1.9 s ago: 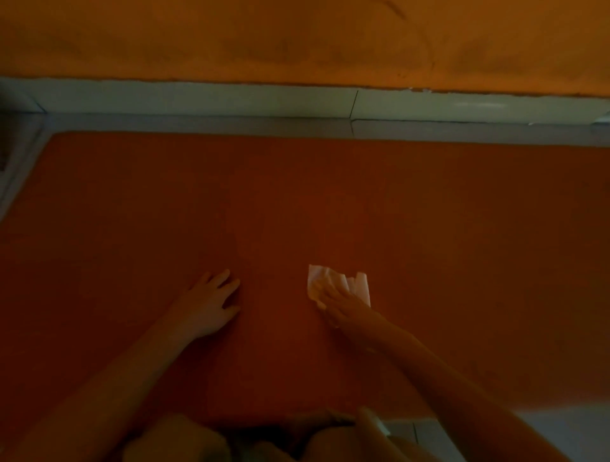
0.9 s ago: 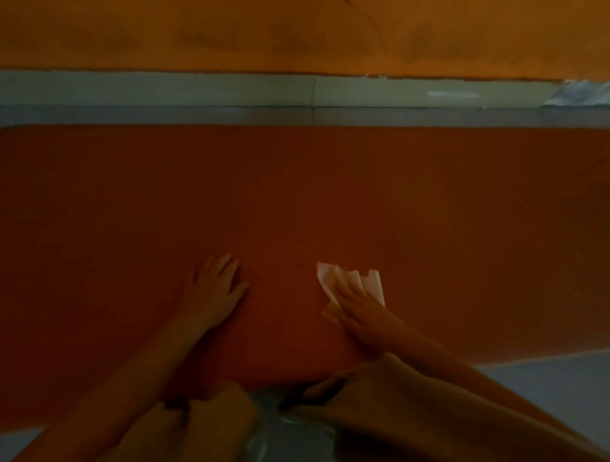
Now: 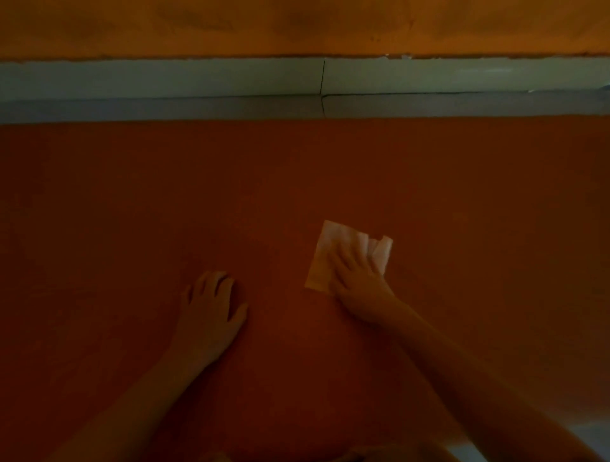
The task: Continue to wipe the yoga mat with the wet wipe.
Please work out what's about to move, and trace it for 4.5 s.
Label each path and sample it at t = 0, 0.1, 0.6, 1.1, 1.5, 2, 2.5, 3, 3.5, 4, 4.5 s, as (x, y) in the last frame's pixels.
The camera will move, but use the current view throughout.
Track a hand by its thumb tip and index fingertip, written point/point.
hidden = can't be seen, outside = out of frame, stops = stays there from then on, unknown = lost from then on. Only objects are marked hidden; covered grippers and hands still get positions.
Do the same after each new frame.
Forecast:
white wet wipe: (346, 259) (318, 280) (327, 206) (308, 162) (332, 140) (329, 200) (316, 254) (332, 311) (372, 354) (441, 365) (469, 366)
left hand: (246, 298)/(234, 271) (250, 289)/(237, 255) (260, 250)/(240, 219) (263, 250)/(252, 203) (263, 250)/(251, 204) (261, 251)/(249, 214) (256, 274)/(250, 240) (253, 311)/(249, 279) (258, 347)/(243, 314) (298, 366)/(276, 326) (330, 336)/(311, 303)
right hand: (330, 284)/(326, 254) (306, 301)/(298, 269) (314, 225)/(313, 196) (295, 180)/(293, 153) (313, 158)/(318, 130) (319, 221)/(313, 194) (309, 274)/(295, 245) (326, 328)/(312, 302) (360, 384)/(343, 340) (435, 386)/(418, 340) (473, 402)/(436, 341)

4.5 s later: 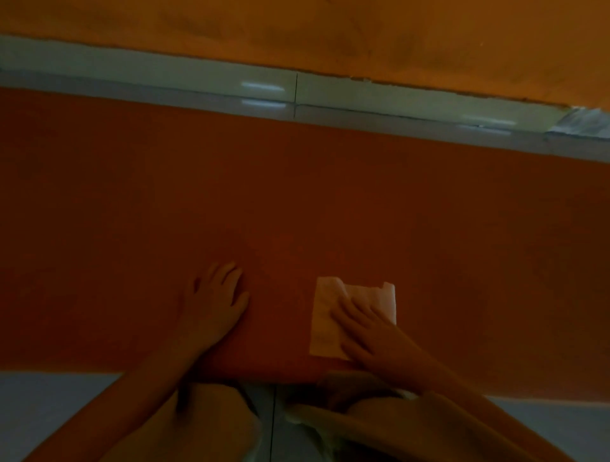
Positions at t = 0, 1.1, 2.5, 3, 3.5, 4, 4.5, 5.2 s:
white wet wipe: (351, 318) (338, 224) (341, 180) (331, 223) (360, 277) (384, 317) (440, 321) (419, 269)
left hand: (248, 288)/(240, 262) (263, 262)/(252, 250) (276, 219)/(267, 186) (276, 226)/(270, 198) (277, 269)/(277, 242) (295, 294)/(281, 263) (301, 288)/(281, 263) (316, 271)/(308, 246)
right hand: (344, 344)/(333, 299) (326, 240)/(323, 212) (331, 191)/(330, 172) (320, 239)/(316, 214) (344, 290)/(337, 267) (372, 329)/(366, 294) (431, 333)/(423, 296) (406, 279)/(401, 256)

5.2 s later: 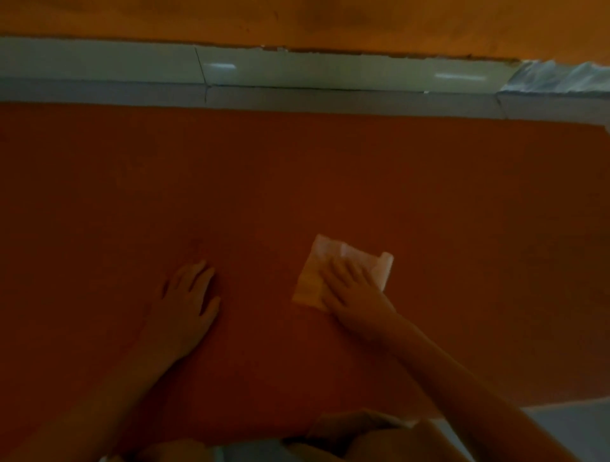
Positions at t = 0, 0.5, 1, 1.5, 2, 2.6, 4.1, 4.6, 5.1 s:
white wet wipe: (341, 276) (332, 233) (327, 193) (308, 142) (352, 149) (365, 241) (483, 344) (473, 307) (428, 252)
left hand: (219, 294)/(213, 264) (230, 282)/(219, 254) (273, 223)/(258, 182) (275, 224)/(262, 182) (274, 226)/(261, 184) (275, 223)/(264, 188) (354, 306)/(335, 277) (351, 283)/(333, 252) (353, 289)/(325, 275)
right hand: (324, 292)/(323, 262) (316, 250)/(318, 220) (314, 208)/(314, 181) (295, 152)/(297, 130) (335, 161)/(339, 138) (357, 261)/(347, 231) (469, 368)/(453, 319) (468, 330)/(449, 286) (419, 268)/(408, 238)

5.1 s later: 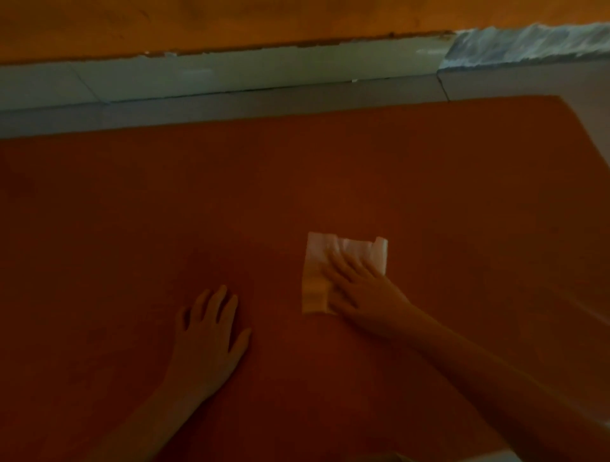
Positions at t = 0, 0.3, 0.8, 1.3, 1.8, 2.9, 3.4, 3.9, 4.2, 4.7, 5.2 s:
white wet wipe: (342, 273) (333, 210) (301, 159) (363, 129) (353, 182) (398, 332) (457, 347) (446, 323) (494, 328) (495, 296) (472, 262)
left hand: (251, 329)/(235, 308) (249, 316)/(234, 314) (261, 263)/(241, 239) (282, 267)/(256, 215) (282, 267)/(257, 217) (292, 363)/(273, 318) (313, 368)/(285, 331) (341, 338)/(315, 314) (341, 337)/(322, 302) (352, 335)/(324, 303) (368, 311)/(329, 282)
right hand: (330, 294)/(323, 258) (312, 231)/(318, 200) (285, 175)/(286, 149) (339, 144)/(343, 123) (337, 204)/(337, 178) (389, 359)/(372, 328) (459, 353)/(434, 330) (440, 339)/(414, 309) (496, 350)/(463, 312) (496, 317)/(473, 293) (470, 280)/(445, 247)

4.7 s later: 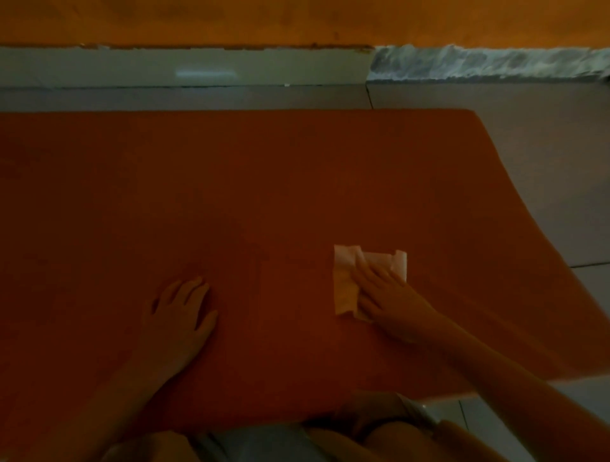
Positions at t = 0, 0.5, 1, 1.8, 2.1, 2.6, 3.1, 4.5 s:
white wet wipe: (367, 281) (350, 249) (335, 186) (308, 131) (346, 127) (359, 171) (374, 222) (461, 342)
left hand: (219, 305)/(209, 278) (240, 285)/(225, 263) (269, 216)/(249, 189) (276, 205)/(257, 174) (276, 206)/(257, 175) (276, 203)/(257, 176) (276, 251)/(269, 217) (371, 310)/(342, 277)
right hand: (358, 298)/(355, 280) (337, 263)/(336, 236) (324, 198)/(325, 177) (299, 142)/(298, 121) (331, 149)/(334, 126) (346, 190)/(347, 167) (361, 236)/(360, 209) (459, 370)/(432, 322)

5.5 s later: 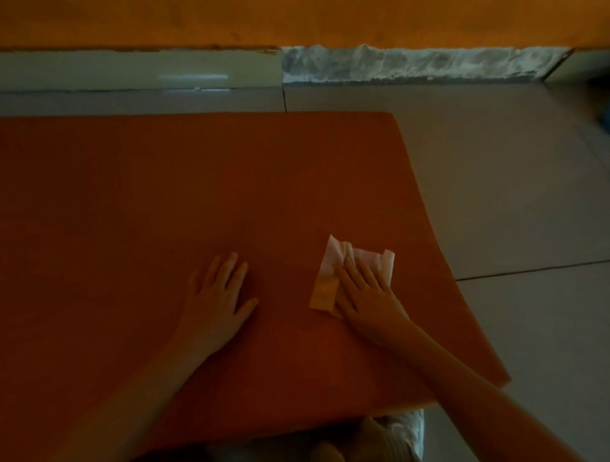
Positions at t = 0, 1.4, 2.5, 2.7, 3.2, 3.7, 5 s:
white wet wipe: (351, 279) (332, 132) (379, 230) (403, 230) (412, 298) (414, 318) (453, 301)
left hand: (262, 293)/(245, 254) (292, 238)/(271, 195) (291, 250)/(271, 207) (290, 283)/(275, 236) (293, 349)/(283, 303) (311, 363)/(279, 316) (364, 304)/(331, 276)
right hand: (336, 295)/(338, 259) (317, 142)/(322, 122) (376, 243)/(369, 216) (397, 241)/(394, 214) (403, 316)/(400, 279) (403, 340)/(395, 293) (441, 311)/(445, 278)

